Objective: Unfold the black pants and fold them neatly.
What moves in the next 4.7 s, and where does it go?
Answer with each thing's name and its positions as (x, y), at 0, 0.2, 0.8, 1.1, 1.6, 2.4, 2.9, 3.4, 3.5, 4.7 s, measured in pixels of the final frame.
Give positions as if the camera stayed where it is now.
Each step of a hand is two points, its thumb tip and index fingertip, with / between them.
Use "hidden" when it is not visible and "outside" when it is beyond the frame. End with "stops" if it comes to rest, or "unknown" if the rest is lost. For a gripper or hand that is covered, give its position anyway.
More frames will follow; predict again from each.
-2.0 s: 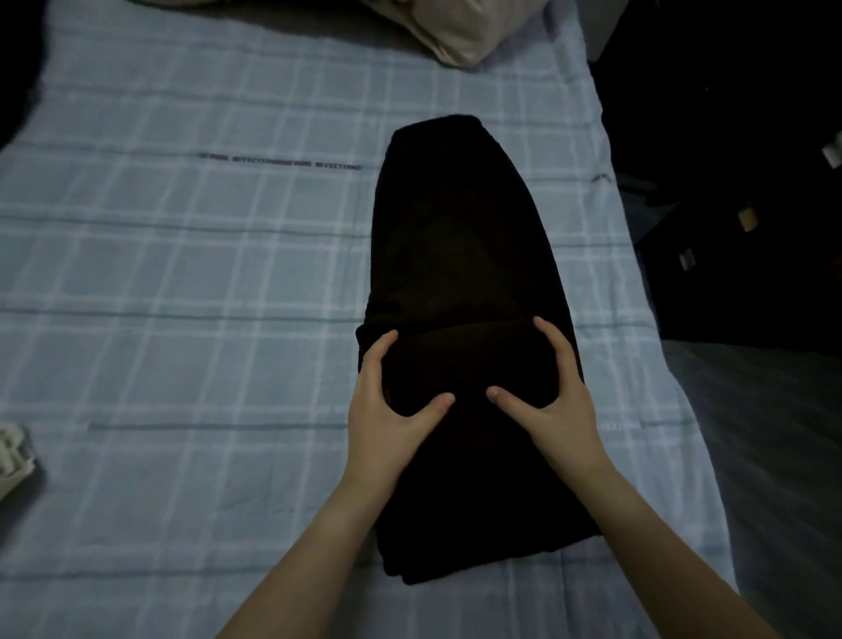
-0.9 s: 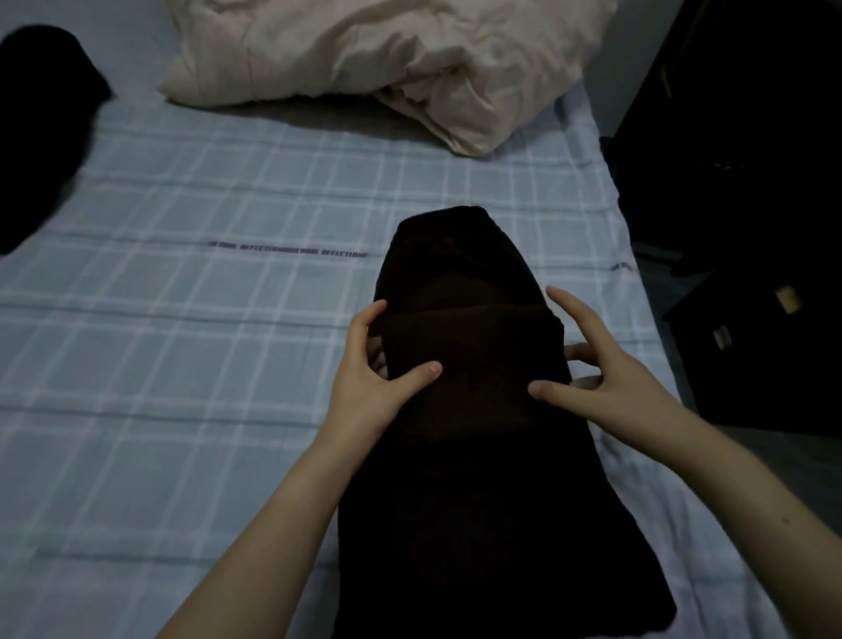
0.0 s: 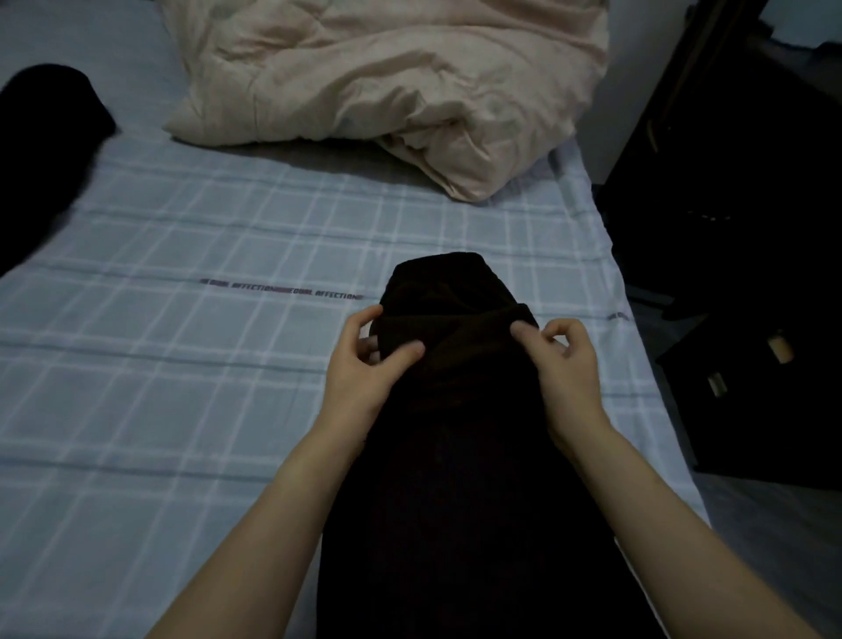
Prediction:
black pants: (463, 461) (459, 450) (466, 482) (466, 482) (466, 482) outside outside (536, 578) (535, 563) (493, 445)
left hand: (419, 341)/(389, 306) (381, 313)/(383, 302) (455, 372)/(437, 331) (474, 481)/(459, 418) outside/(336, 622) outside unknown
right hand: (518, 323)/(532, 341) (541, 304)/(533, 306) (473, 369)/(474, 326) (491, 483)/(493, 424) outside/(608, 580) outside unknown

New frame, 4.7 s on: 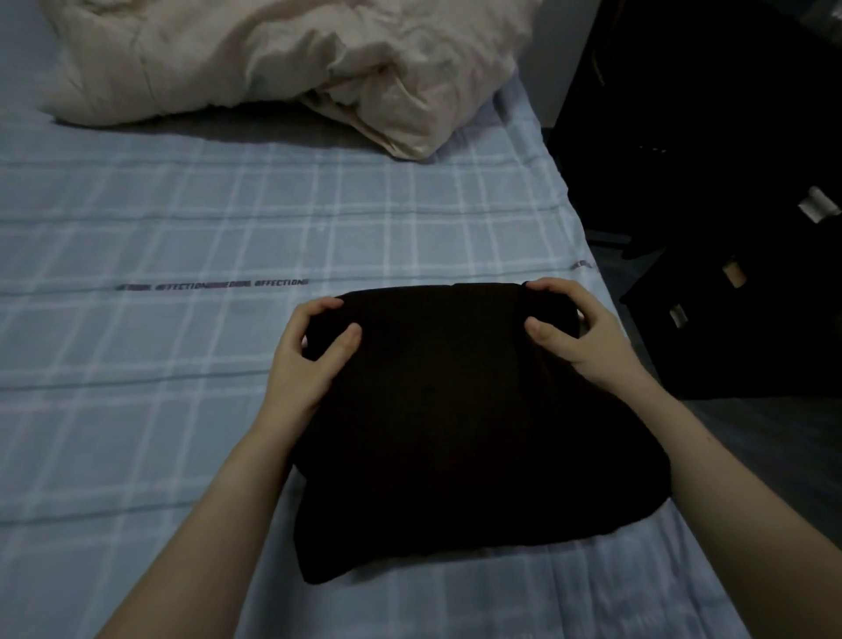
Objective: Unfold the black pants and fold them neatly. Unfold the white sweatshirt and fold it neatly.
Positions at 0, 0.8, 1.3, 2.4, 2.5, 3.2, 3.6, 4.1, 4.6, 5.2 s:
black pants: (467, 422) (459, 432) (459, 432) (570, 489) (601, 472) (576, 470) (576, 472) (551, 442) stops
left hand: (359, 327)/(345, 305) (449, 397)/(434, 334) (396, 399)/(402, 346) (465, 509)/(386, 403) (516, 488)/(428, 391) (537, 487)/(458, 399) (547, 485)/(464, 398) (574, 463)/(559, 398) unknown
right hand: (525, 326)/(529, 293) (486, 384)/(488, 320) (526, 394)/(527, 339) (715, 467)/(710, 402) (739, 444)/(737, 393) (719, 447)/(729, 378) (713, 460)/(794, 373) (652, 448)/(651, 382) unknown

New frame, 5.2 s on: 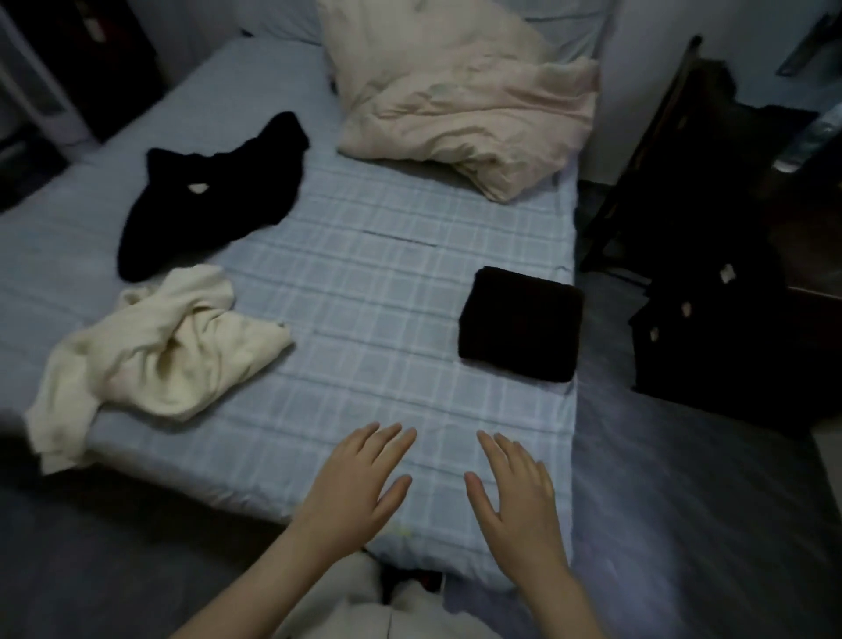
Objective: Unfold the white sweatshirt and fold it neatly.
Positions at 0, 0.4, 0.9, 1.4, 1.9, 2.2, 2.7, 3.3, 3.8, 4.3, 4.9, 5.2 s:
white hooded sweatshirt: (158, 353) (158, 353) (158, 353) (158, 353) (158, 353) (158, 353) (158, 353) (136, 295) (256, 261) (269, 279) (277, 292) (276, 286)
left hand: (409, 474)/(409, 434) (288, 454)/(291, 407) outside outside outside outside (127, 294)/(132, 273) (111, 263)/(122, 240) (252, 225)/(253, 206) (233, 269)/(243, 258) (232, 316)/(245, 300) (221, 297)/(238, 290)
right hand: (472, 471)/(481, 427) (365, 443)/(376, 393) (84, 547)/(122, 488) (18, 443)/(48, 404) (12, 298)/(51, 287) outside/(41, 280) (129, 304)/(163, 287) (140, 284)/(157, 256) (268, 240)/(295, 230) (268, 300)/(276, 291) (241, 314)/(261, 295) (297, 314)/(308, 300)

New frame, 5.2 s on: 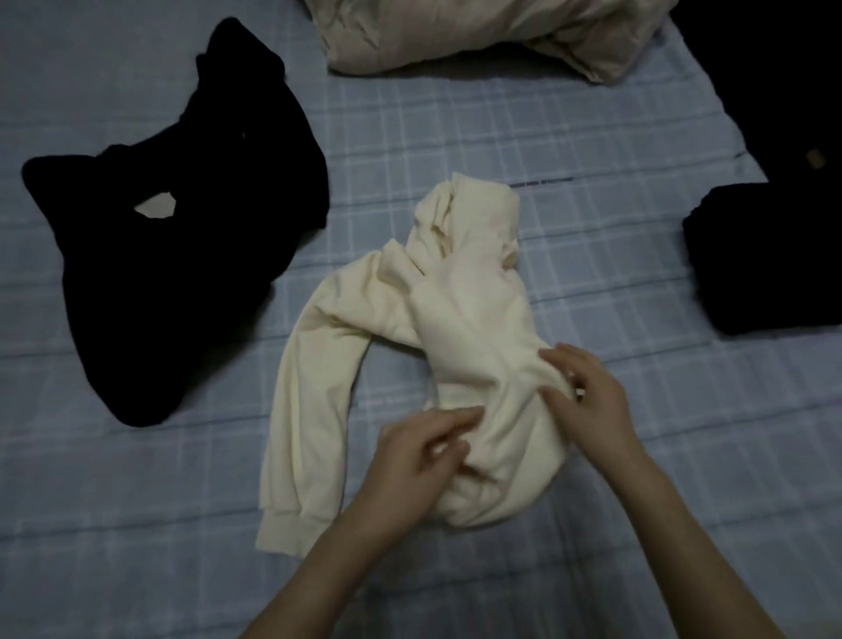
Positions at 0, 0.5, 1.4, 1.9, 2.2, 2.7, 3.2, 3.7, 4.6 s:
white hooded sweatshirt: (460, 349) (465, 354) (463, 369) (510, 393) (565, 411) (534, 409) (545, 460) (528, 429) (545, 430)
left hand: (464, 441)/(473, 407) (475, 500)/(475, 450) (427, 471)/(420, 445) (476, 480)/(450, 437) (560, 566)/(524, 518) (482, 457)/(472, 426) (460, 477)/(443, 451) (405, 398)/(410, 375) (449, 455)/(445, 426)
right hand: (543, 388)/(543, 356) (519, 449)/(518, 422) (536, 492)/(532, 442) (623, 463)/(627, 442) (698, 461)/(702, 426) (534, 500)/(522, 455) (548, 493)/(540, 456) (498, 411)/(486, 384) (485, 482)/(474, 450)

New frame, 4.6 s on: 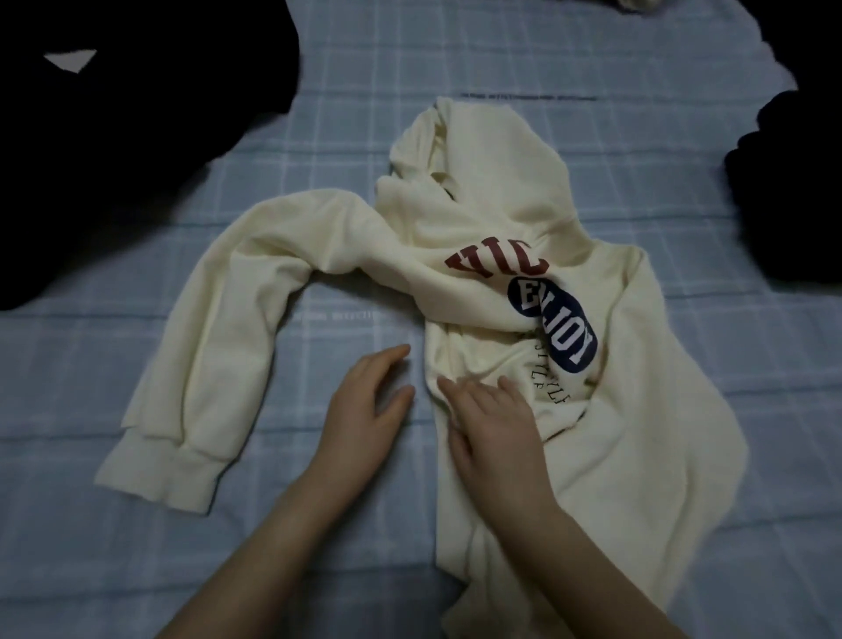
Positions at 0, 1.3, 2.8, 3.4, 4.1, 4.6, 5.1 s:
white hooded sweatshirt: (546, 362) (535, 398) (466, 418) (431, 439) (431, 439) (515, 474) (469, 449)
left hand: (408, 387)/(408, 347) (366, 472)/(339, 437) (316, 509)/(294, 457) (132, 604)/(122, 527) (413, 601)/(411, 528) (669, 598)/(640, 522) (543, 625)/(533, 564)
right hand: (455, 430)/(444, 384) (494, 358)/(475, 317) (342, 530)/(342, 459) (284, 546)/(303, 464) (553, 586)/(573, 514) outside (668, 593)/(646, 528)

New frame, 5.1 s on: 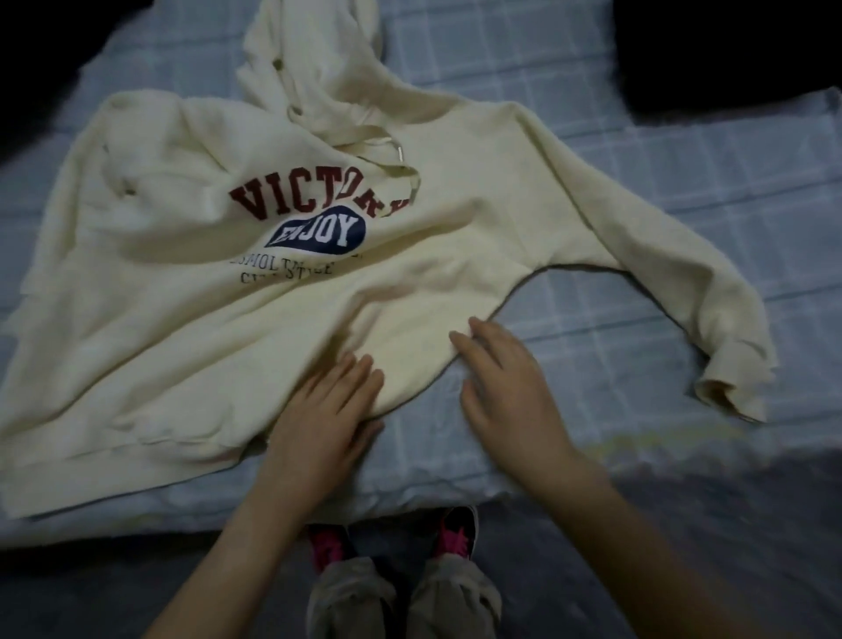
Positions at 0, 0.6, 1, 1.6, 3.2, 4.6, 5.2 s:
white hooded sweatshirt: (303, 277) (303, 277) (303, 277) (273, 303) (174, 274) outside (271, 274)
left hand: (371, 416)/(373, 378) (379, 409)/(385, 368) (288, 428)/(296, 381) (49, 459)/(31, 404) outside outside (241, 232)/(238, 147)
right hand: (470, 382)/(459, 336) (453, 388)/(452, 344) (392, 411)/(395, 363) (157, 410)/(165, 357) outside outside (375, 254)/(397, 211)

